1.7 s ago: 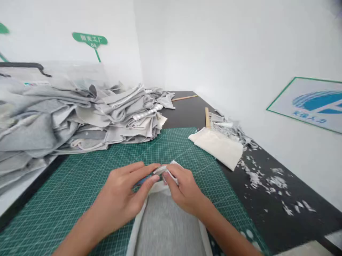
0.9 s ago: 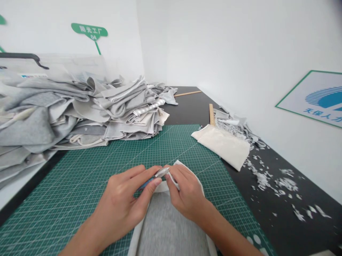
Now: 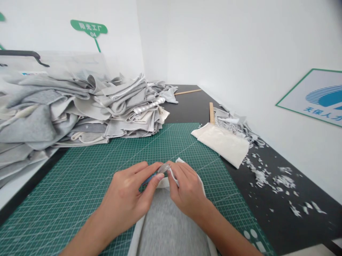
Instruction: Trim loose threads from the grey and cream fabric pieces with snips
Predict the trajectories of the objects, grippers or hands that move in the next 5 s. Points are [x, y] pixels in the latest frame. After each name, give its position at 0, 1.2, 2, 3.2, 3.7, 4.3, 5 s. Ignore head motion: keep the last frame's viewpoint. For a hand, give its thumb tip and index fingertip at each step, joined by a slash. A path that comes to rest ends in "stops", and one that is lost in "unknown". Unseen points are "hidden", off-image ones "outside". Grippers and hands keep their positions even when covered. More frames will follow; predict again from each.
blue-handled thread snips: [156, 174] [215, 162] [212, 164] [184, 185] [155, 177] [156, 182] [161, 192]
grey fabric piece with curled edges: [172, 222] [207, 246] [210, 234] [209, 229] [193, 222] [182, 213] [181, 219]
left hand: [159, 176]/[165, 166] [223, 164]/[222, 171] [225, 167]/[221, 164] [192, 183]/[197, 178] [165, 188]/[167, 164] [158, 186]/[166, 167] [157, 196]/[168, 177]
right hand: [169, 171]/[163, 168] [223, 167]/[212, 171] [236, 163]/[227, 163] [207, 178]/[203, 154] [183, 160]/[178, 163] [172, 177]/[170, 186] [171, 187]/[167, 194]

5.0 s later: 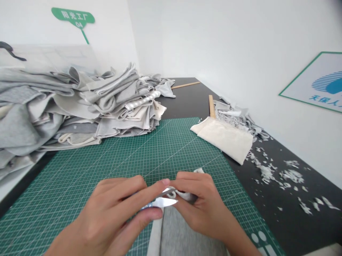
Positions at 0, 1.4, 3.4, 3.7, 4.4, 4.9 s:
blue-handled thread snips: [156, 203] [157, 200] [312, 193] [215, 198] [151, 202] [157, 204]
grey fabric piece with curled edges: [181, 235] [184, 242] [191, 246] outside [180, 239] [179, 239]
left hand: [151, 207]/[164, 184] [156, 204]/[166, 185] outside/[316, 204] [221, 205]/[232, 167] [150, 204]/[164, 182] [150, 207]/[166, 186]
right hand: [168, 194]/[164, 203] [167, 194]/[174, 209] [166, 183]/[164, 179] [182, 180]/[174, 174] [167, 197]/[157, 201] [165, 201]/[156, 207]

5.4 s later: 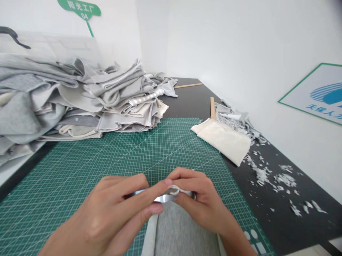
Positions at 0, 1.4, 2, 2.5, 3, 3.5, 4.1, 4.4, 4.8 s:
blue-handled thread snips: [159, 198] [156, 194] [160, 189] [162, 187] [163, 185] [164, 184] [166, 181] [166, 179] [165, 183]
grey fabric piece with curled edges: [181, 233] [185, 242] [187, 247] [187, 246] [185, 246] [184, 247] [183, 250] [182, 248] [182, 252]
left hand: [149, 203]/[165, 185] [151, 201]/[167, 180] [155, 192]/[168, 177] [156, 190]/[167, 174] [159, 189]/[171, 173] [160, 187]/[171, 172] [162, 185]/[170, 170] [163, 185]/[170, 171] [165, 186]/[171, 169]
right hand: [167, 194]/[157, 199] [167, 189]/[156, 193] [168, 187]/[161, 195] [171, 183]/[166, 195] [170, 182]/[164, 191] [171, 180]/[166, 190] [172, 181]/[167, 189] [172, 180]/[168, 190] [171, 180]/[168, 192]

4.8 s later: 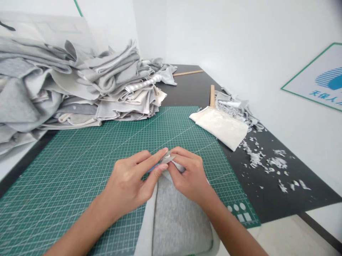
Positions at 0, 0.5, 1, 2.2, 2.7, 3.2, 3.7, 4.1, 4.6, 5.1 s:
blue-handled thread snips: [162, 162] [164, 159] [162, 161] [160, 163] [142, 145] [142, 144] [151, 160] [153, 162] [144, 150] [135, 155]
left hand: [162, 165]/[167, 150] [162, 164]/[168, 150] [162, 165]/[168, 150] [164, 164]/[169, 153] [149, 144]/[154, 138] [147, 144]/[153, 139] [165, 164]/[166, 158] [159, 163]/[164, 163] [162, 154]/[160, 163] [144, 156]/[151, 146]
right hand: [168, 161]/[165, 171] [169, 160]/[164, 169] [169, 161]/[163, 168] [169, 161]/[163, 169] [166, 156]/[159, 159] [162, 160]/[159, 162] [161, 163]/[153, 162] [162, 165]/[155, 166] [159, 165]/[154, 166] [161, 161]/[157, 162]

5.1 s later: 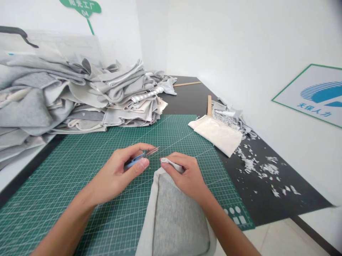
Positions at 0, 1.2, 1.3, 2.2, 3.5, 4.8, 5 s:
blue-handled thread snips: [141, 158] [160, 164] [160, 164] [161, 162] [120, 150] [112, 160] [113, 159]
grey fabric piece with curled edges: [176, 215] [174, 209] [174, 209] [174, 210] [173, 211] [166, 203] [166, 203]
left hand: [149, 158]/[155, 150] [158, 168]/[165, 154] [158, 168]/[165, 155] [161, 166]/[167, 155] [130, 147]/[135, 142] [115, 159]/[122, 158] [114, 159]/[120, 164]
right hand: [163, 164]/[160, 165] [166, 161]/[160, 166] [166, 162]/[159, 167] [166, 162]/[162, 167] [167, 166]/[163, 163] [149, 166]/[147, 171] [150, 166]/[148, 172]

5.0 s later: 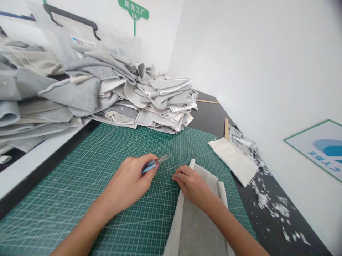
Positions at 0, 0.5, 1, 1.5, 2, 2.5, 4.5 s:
blue-handled thread snips: [155, 164] [153, 162] [155, 164] [155, 164] [157, 165] [155, 164] [199, 159]
grey fabric piece with curled edges: [200, 223] [200, 223] [200, 223] [200, 223] [200, 223] [200, 223] [205, 184]
left hand: [159, 164]/[159, 169] [159, 163]/[158, 168] [158, 165]/[159, 168] [157, 165]/[158, 170] [157, 167]/[159, 171] [157, 166]/[159, 169] [203, 157]/[201, 148]
right hand: [175, 176]/[172, 181] [258, 162]/[256, 161] [284, 196]/[288, 199] [176, 172]/[175, 167] [171, 166]/[170, 169] [288, 188]/[288, 187] [216, 165]/[213, 155]

